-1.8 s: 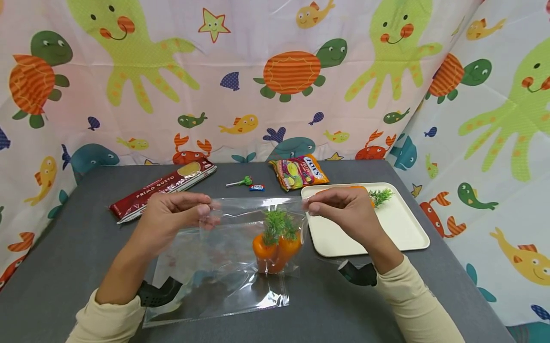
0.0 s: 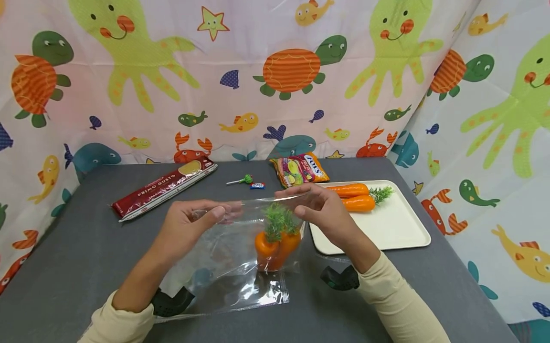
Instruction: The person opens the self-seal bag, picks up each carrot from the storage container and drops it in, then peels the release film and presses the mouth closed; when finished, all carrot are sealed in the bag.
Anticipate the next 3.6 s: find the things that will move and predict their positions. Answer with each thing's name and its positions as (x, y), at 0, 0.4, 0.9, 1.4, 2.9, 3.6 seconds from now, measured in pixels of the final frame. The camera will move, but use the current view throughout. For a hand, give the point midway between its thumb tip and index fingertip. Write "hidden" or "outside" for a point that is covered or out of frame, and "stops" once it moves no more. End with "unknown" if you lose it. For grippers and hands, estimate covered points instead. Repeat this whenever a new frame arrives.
clear bag with two carrots: (256, 236) (254, 234) (249, 233) (242, 236) (230, 235) (197, 241)
left hand: (234, 209) (231, 207) (224, 201) (215, 199) (213, 205) (182, 199)
right hand: (289, 199) (285, 199) (282, 196) (282, 196) (265, 218) (237, 228)

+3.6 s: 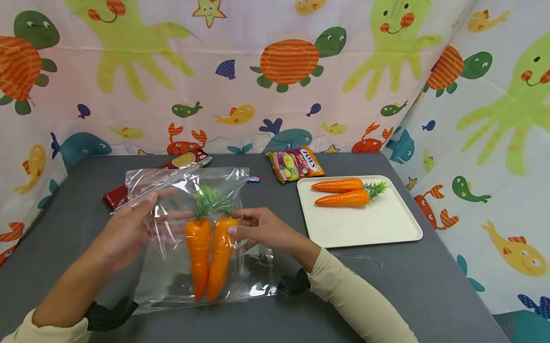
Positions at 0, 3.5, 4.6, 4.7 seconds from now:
clear bag with two carrots: (192, 236) (90, 265) (84, 265) (84, 265)
left hand: (177, 193) (67, 203) (226, 227) (231, 228)
right hand: (233, 222) (167, 236) (242, 211) (247, 213)

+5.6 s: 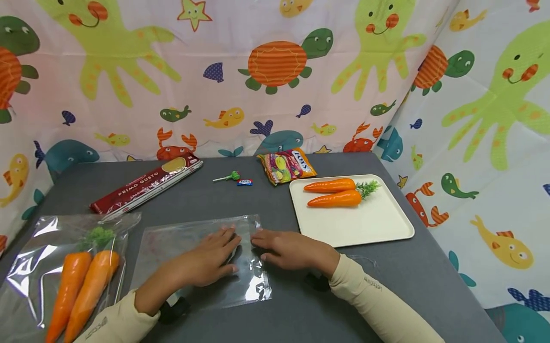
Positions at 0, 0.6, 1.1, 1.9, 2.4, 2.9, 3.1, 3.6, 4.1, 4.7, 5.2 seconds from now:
left hand: (243, 250) (246, 248) (242, 247) (239, 244) (233, 240) (229, 235) stops

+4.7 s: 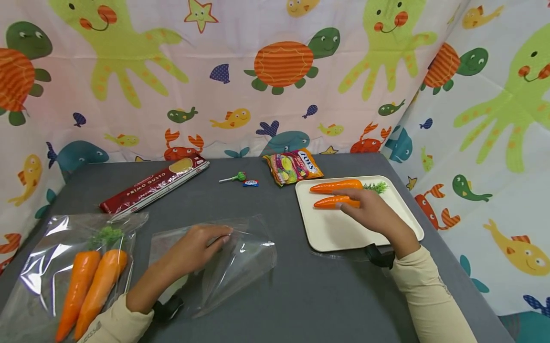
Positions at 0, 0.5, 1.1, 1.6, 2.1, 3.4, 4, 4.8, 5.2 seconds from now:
orange toy carrot: (340, 203) (344, 202) (345, 202) (345, 203) (343, 208) (330, 207) (314, 213) (296, 231) (287, 238)
right hand: (336, 199) (358, 193) (360, 196) (359, 200) (356, 207) (342, 208) (328, 213) (311, 229) (303, 234)

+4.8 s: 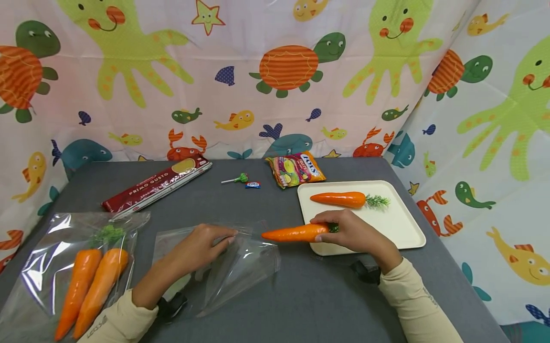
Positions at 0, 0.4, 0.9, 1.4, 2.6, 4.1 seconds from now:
orange toy carrot: (299, 233) (290, 240) (276, 246) (263, 253) (243, 274) (246, 274)
right hand: (314, 232) (305, 236) (293, 238) (278, 245) (262, 260) (323, 216)

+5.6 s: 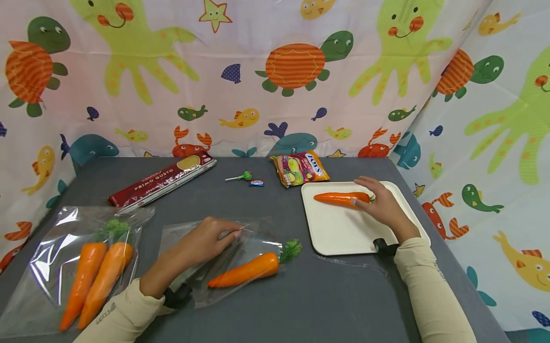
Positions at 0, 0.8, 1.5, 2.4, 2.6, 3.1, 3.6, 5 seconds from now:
orange toy carrot: (345, 199) (345, 199) (342, 200) (322, 207) (319, 209) (313, 216) (312, 214) (286, 241)
right hand: (354, 191) (353, 195) (353, 200) (335, 207) (333, 209) (326, 215) (326, 214) (300, 238)

